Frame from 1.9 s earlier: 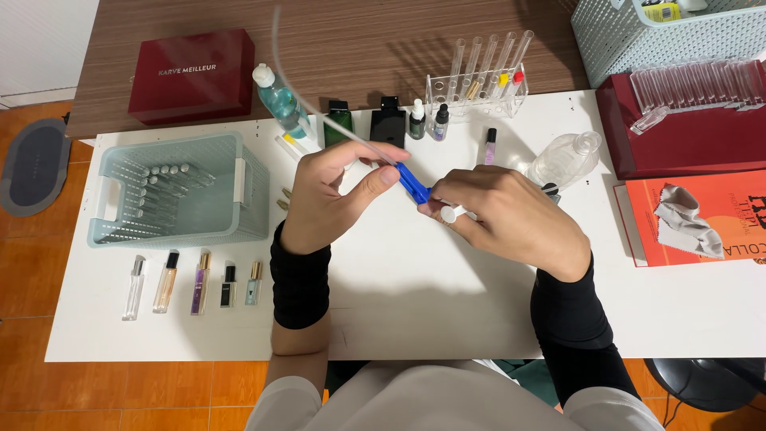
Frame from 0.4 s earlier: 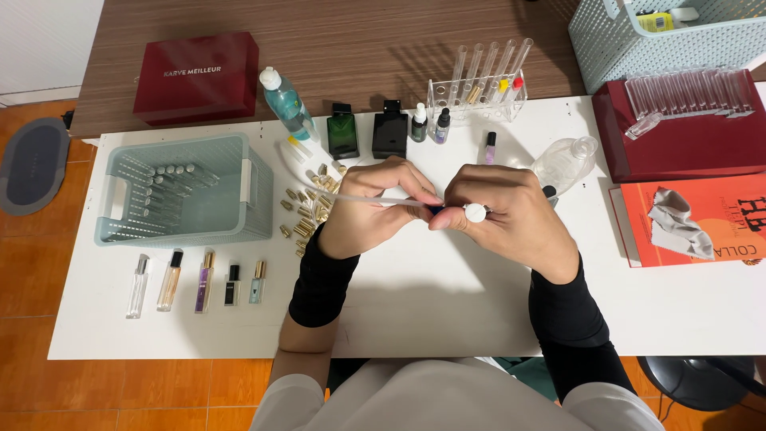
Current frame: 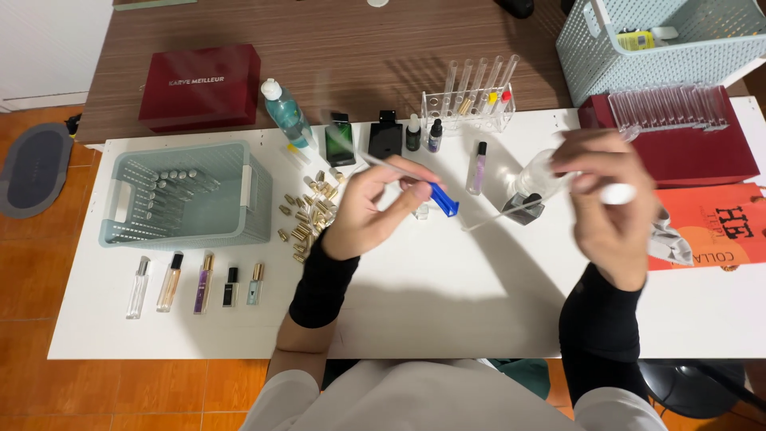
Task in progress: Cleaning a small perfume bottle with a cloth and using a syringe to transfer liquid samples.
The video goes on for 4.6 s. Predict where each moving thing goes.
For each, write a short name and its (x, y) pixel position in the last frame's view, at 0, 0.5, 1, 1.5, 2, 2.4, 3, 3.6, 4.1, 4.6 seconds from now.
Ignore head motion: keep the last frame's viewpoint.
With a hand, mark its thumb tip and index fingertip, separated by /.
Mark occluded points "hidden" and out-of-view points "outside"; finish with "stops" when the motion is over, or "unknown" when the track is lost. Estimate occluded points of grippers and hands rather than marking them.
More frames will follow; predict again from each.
clear plastic syringe: (602, 189) (704, 185) (701, 182) (705, 180) (699, 175) (693, 166) (660, 132) (637, 135) (634, 121) (592, 172)
clear tubing with blue clamp: (442, 199) (421, 233) (419, 229) (425, 229) stops
small clear glass perfume bottle: (421, 210) (421, 210) (421, 210) (421, 210) (420, 208) (464, 162) (467, 154) (454, 153) (429, 166) (438, 179)
left hand: (424, 193)/(430, 184) (397, 230)/(409, 234) (382, 230)/(385, 209) (415, 227)/(402, 192) (418, 217)/(413, 205) (451, 184)/(446, 159) (439, 195)/(432, 166) (439, 193)/(434, 167) (444, 200)/(439, 174) (456, 217)/(455, 189)
right hand: (564, 168)/(558, 166) (698, 176)/(676, 169) (717, 182)/(688, 176) (729, 176)/(694, 173) (747, 173)/(711, 163) (763, 162)/(693, 179) (731, 102)/(688, 142) (686, 102)/(654, 139) (663, 115)/(648, 121) (572, 177)/(628, 159)

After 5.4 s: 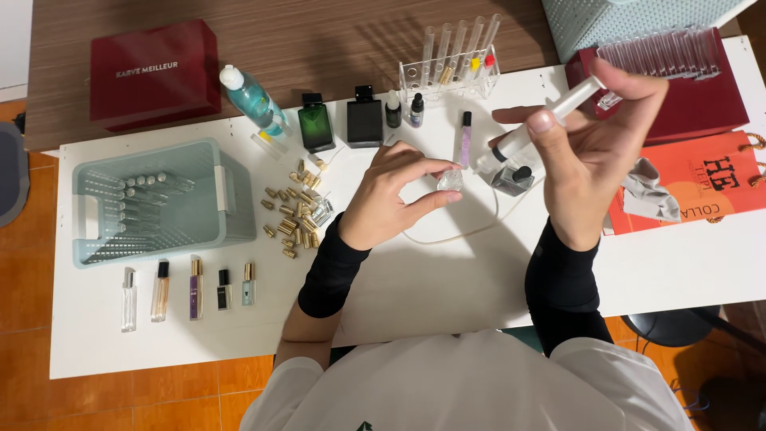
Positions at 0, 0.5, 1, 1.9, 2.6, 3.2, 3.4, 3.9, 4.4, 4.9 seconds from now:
clear plastic syringe: (545, 121) (512, 131) (509, 134) (505, 138) (504, 142) (502, 146) (500, 146) (480, 143) (419, 199) (399, 188)
small clear glass perfume bottle: (449, 181) (455, 185) (454, 186) (454, 186) (454, 188) (454, 188) (454, 187) (413, 166) (317, 142) (318, 122)
left hand: (457, 199)/(454, 170) (463, 206)/(456, 174) (463, 208)/(456, 176) (462, 208)/(457, 176) (462, 209)/(457, 177) (463, 209)/(456, 179) (463, 209)/(456, 177) (423, 184)/(419, 157) (329, 157)/(315, 131) (325, 138)/(312, 113)
right hand: (538, 114)/(600, 73) (509, 123)/(565, 87) (512, 125)/(568, 94) (513, 121)/(562, 102) (515, 124)/(555, 111) (517, 123)/(554, 121) (517, 124)/(551, 123) (508, 121)/(541, 104) (422, 188)/(424, 172) (361, 201)/(356, 190)

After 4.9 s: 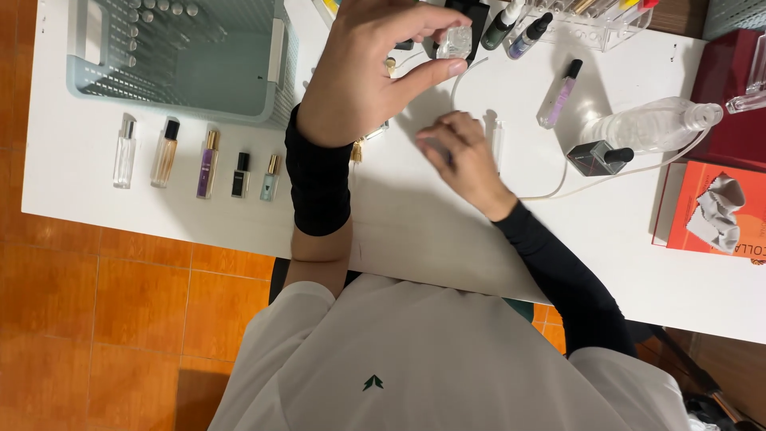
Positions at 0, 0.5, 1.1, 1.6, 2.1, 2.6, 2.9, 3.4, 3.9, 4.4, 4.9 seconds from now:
small clear glass perfume bottle: (452, 42) (451, 48) (504, 80) (532, 129) (531, 124) (529, 128) (524, 126) (526, 127) (527, 132) (530, 137) (531, 128)
silver spray pump cap: (376, 129) (380, 139) (534, 59) (581, 87) (587, 96) (563, 124) (561, 120) (557, 122) (563, 130) (559, 138) (561, 120)
left hand: (452, 67)/(452, 28) (460, 70)/(461, 29) (507, 108)/(516, 61) (529, 155)/(543, 114) (534, 152)/(549, 109) (534, 154)/(542, 115) (537, 155)/(537, 122) (535, 152)/(549, 117) (534, 157)/(540, 122) (539, 163)/(538, 129) (544, 158)/(551, 120)
right hand: (424, 147)/(422, 133) (389, 145)/(395, 123) (513, 83)/(533, 53) (559, 109)/(607, 68) (560, 117)/(614, 80) (553, 145)/(586, 109) (540, 134)/(592, 97) (533, 147)/(601, 80) (537, 149)/(629, 78) (554, 140)/(545, 120) (555, 136)/(553, 108)

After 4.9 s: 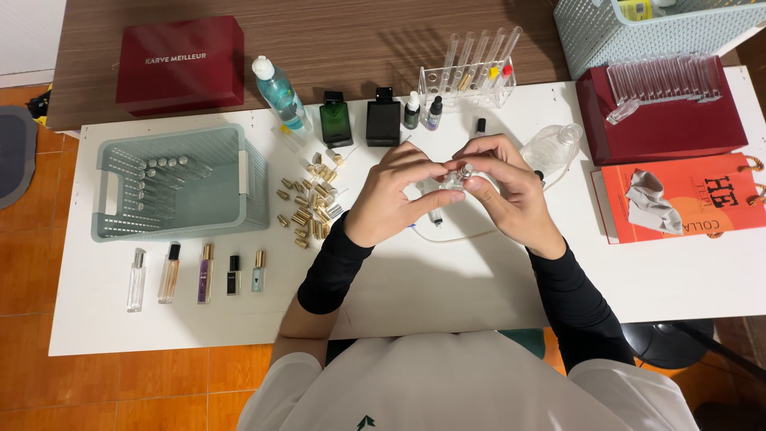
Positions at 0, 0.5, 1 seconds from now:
small clear glass perfume bottle: (443, 182) (455, 181) (679, 124)
silver spray pump cap: (462, 172) (467, 163) (708, 121)
left hand: (459, 202)/(454, 173) (457, 194)/(457, 162) (274, 146)/(320, 185)
right hand: (464, 185)/(456, 165) (465, 175)/(444, 169) (680, 136)/(645, 125)

